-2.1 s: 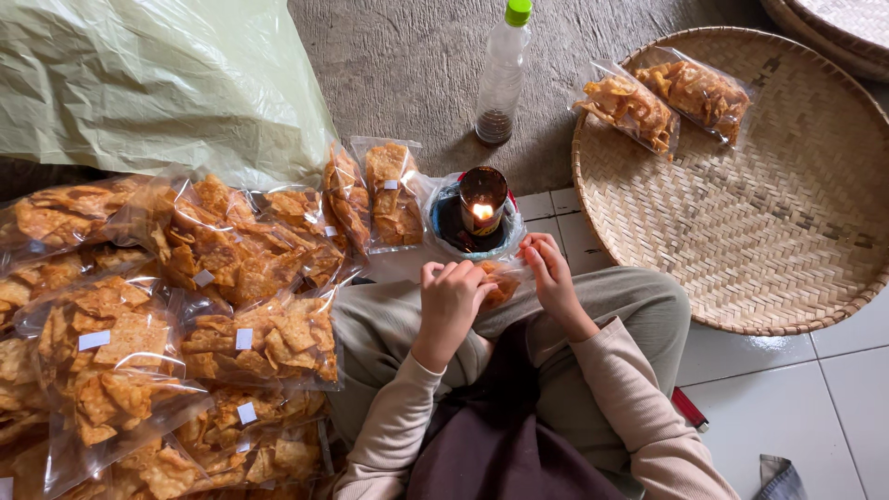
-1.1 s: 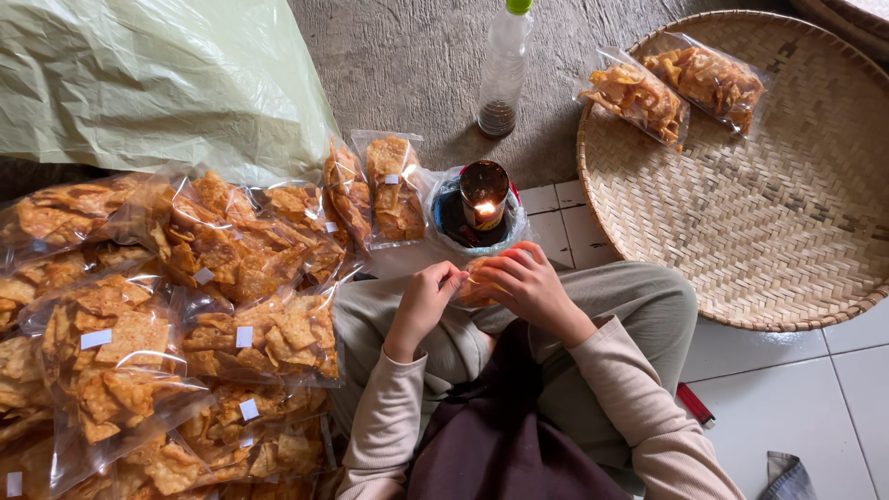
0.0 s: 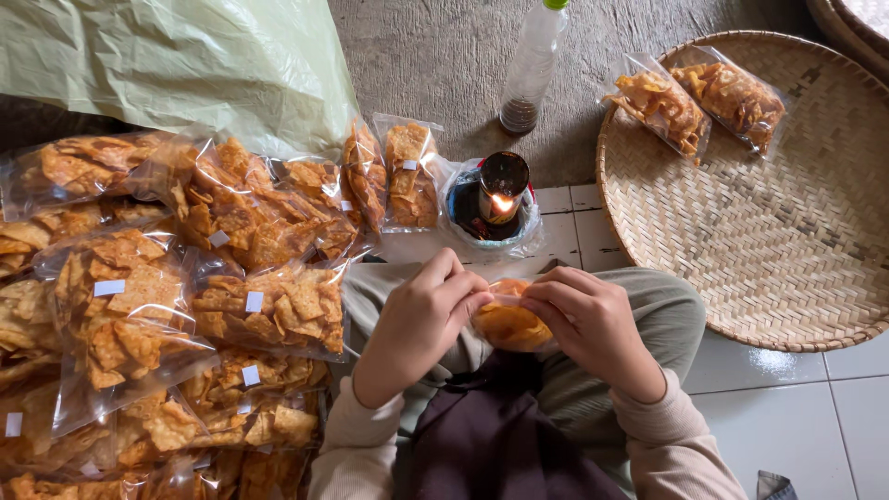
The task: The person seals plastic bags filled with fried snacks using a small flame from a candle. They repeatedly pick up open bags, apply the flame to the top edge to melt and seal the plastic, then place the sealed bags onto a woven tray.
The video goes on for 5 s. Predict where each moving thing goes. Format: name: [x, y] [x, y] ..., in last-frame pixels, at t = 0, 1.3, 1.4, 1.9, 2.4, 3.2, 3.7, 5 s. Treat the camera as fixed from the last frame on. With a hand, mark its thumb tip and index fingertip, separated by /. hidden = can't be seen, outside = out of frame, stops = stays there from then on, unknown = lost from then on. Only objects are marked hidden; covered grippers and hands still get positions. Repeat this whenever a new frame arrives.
clear plastic bag of fried chips: [510, 318] [493, 276] [493, 275] [497, 276] [502, 275] [507, 274] [512, 272] [519, 275]
left hand: [485, 299]/[479, 291] [486, 210]/[482, 215] [487, 209]/[481, 215] [489, 208]/[483, 216] [493, 209]/[485, 217] [500, 210]/[488, 216] [501, 212]/[491, 216] [504, 214]/[496, 221]
right hand: [527, 299]/[530, 291] [518, 216]/[518, 223] [516, 215]/[516, 221] [520, 215]/[519, 220] [527, 217]/[528, 220] [538, 219]/[536, 219] [543, 220]/[545, 220] [552, 228]/[552, 226]

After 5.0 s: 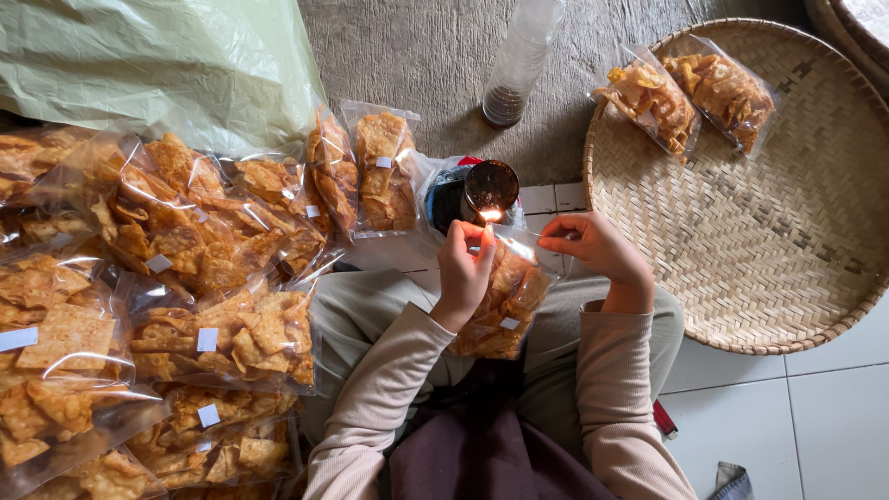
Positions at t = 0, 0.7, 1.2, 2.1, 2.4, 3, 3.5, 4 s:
clear plastic bag of fried chips: [506, 296] [494, 298] [491, 293] [489, 290] [488, 290] [486, 289] [482, 289] [477, 290]
left hand: [492, 231]/[483, 237] [478, 239]/[473, 243] [467, 228]/[458, 233] [461, 228]/[450, 236] [458, 228]/[447, 235] [452, 226]/[442, 237] [446, 228]/[433, 238] [436, 231]/[422, 244]
right hand: [542, 244]/[541, 241] [512, 240]/[510, 239] [508, 229]/[507, 237] [505, 227]/[508, 237] [503, 228]/[510, 233] [505, 227]/[523, 234] stops

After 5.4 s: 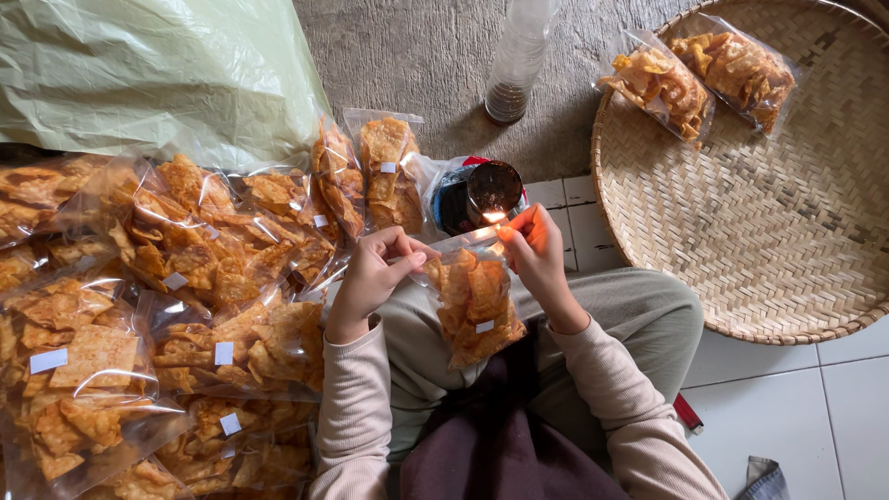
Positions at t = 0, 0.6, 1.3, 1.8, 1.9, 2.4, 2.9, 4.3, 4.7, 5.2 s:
clear plastic bag of fried chips: [474, 299] [472, 301] [501, 341] [501, 358] [501, 360] [507, 353] [454, 332] outside stops
clear plastic bag of fried chips: [660, 89] [660, 89] [660, 89] [660, 89] [660, 89] [660, 89] [660, 89] [660, 89] [660, 89] [639, 147]
round woven bamboo tray: [761, 169] [761, 169] [761, 169] [761, 169] [761, 169] [761, 169] [761, 169] [761, 169] [770, 175] [782, 168]
left hand: [423, 253]/[408, 264] [419, 261]/[403, 270] [479, 326]/[466, 332] [481, 352]/[471, 356] [481, 356]/[470, 360] [491, 394]/[481, 352] [454, 415]/[414, 354] [541, 348]/[528, 337] [517, 302]/[507, 305] [514, 314]/[510, 313]
right hand: [503, 228]/[514, 231] [504, 228]/[512, 236] [564, 309]/[552, 297] [527, 371]/[523, 344] [527, 378]/[520, 353] [572, 327]/[574, 318] [592, 319]/[588, 323] [589, 191]/[598, 163] [569, 179]/[578, 179] [606, 201]/[632, 158]

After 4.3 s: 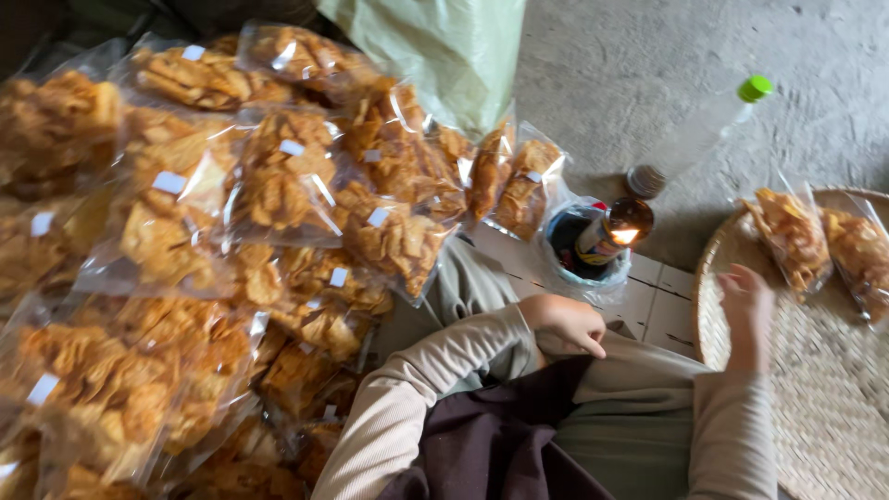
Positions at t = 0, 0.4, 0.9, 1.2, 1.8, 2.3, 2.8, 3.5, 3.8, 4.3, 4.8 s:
clear plastic bag of fried chips: [790, 236] [790, 236] [747, 274] [750, 273] [751, 275] [751, 263] [648, 311] [567, 309] [575, 310] [583, 316] [576, 305]
round woven bamboo tray: [820, 340] [870, 345] stops
left hand: [609, 363]/[595, 355] [607, 314]/[591, 319] [601, 322]/[592, 324] [607, 327]/[604, 329] [601, 332]/[604, 327] [606, 335]/[609, 332] [630, 354]/[644, 289] [619, 320]/[614, 281] [617, 304]/[619, 282] [614, 292]/[616, 289] [607, 292]/[607, 282]
right hand: [712, 260]/[727, 244] [697, 244]/[703, 250] [724, 273]/[766, 247] [748, 253]/[751, 249] [779, 274]/[787, 263] [864, 263]/[880, 263] [808, 336]/[812, 326] [621, 319]/[629, 311] [636, 311]/[644, 305] [644, 306]/[648, 301] [645, 294]/[645, 291]

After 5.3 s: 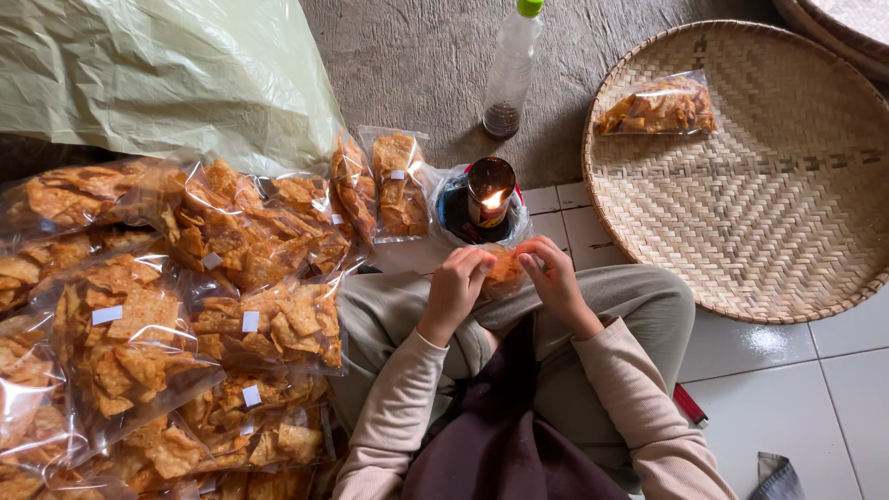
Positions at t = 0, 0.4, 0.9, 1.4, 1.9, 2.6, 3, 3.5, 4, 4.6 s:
clear plastic bag of fried chips: [501, 271] [494, 268] [495, 272] [502, 274] [494, 267] [474, 274] [484, 268] [477, 270] [478, 276] [468, 297]
left hand: [493, 258]/[489, 260] [469, 248]/[466, 251] [487, 252]/[481, 249] [515, 265]/[499, 262] [492, 270]/[479, 267] [479, 270]/[451, 282] [456, 254]/[444, 267] [462, 246]/[455, 252] [465, 269]/[459, 264] [470, 243]/[451, 251]
right hand: [519, 253]/[519, 252] [539, 226]/[533, 241] [521, 233]/[519, 249] [526, 234]/[528, 256] [524, 234]/[526, 254] [516, 242]/[515, 260] [531, 233]/[534, 250] [483, 264]/[485, 249] [484, 267]/[486, 261] [503, 263]/[504, 259]

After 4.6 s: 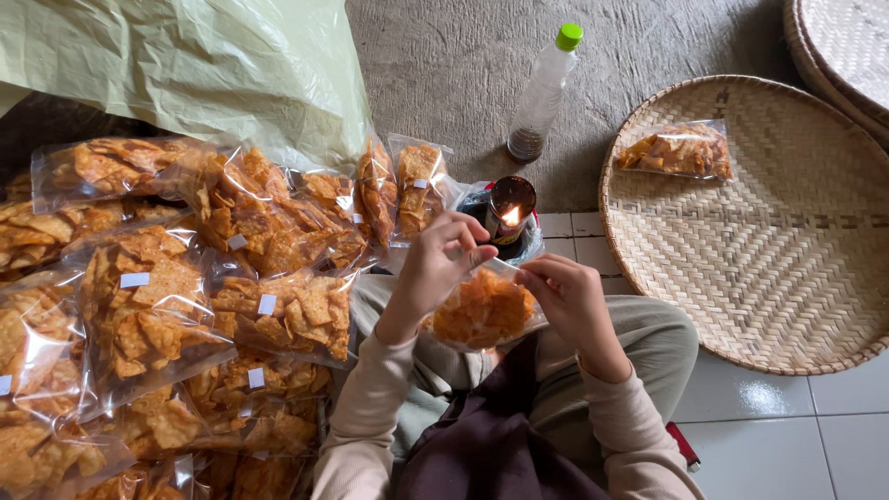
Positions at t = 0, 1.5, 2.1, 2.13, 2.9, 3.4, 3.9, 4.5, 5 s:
clear plastic bag of fried chips: [482, 304] [492, 277] [496, 278] [496, 278] [508, 278] [510, 280] [504, 289] [496, 293] [492, 279]
left hand: [491, 252]/[471, 259] [497, 226]/[482, 227] [499, 228]/[485, 225] [499, 228]/[485, 226] [506, 231]/[495, 227] [507, 228]/[496, 227] [489, 246]/[483, 249] [491, 238]/[488, 237] [496, 227]/[487, 229]
right hand: [520, 275]/[521, 272] [521, 238]/[523, 237] [528, 243]/[530, 241] [529, 243]/[530, 241] [539, 252]/[543, 249] [544, 257]/[546, 253] [520, 280]/[507, 242] [522, 272]/[523, 266] [518, 243]/[524, 244]

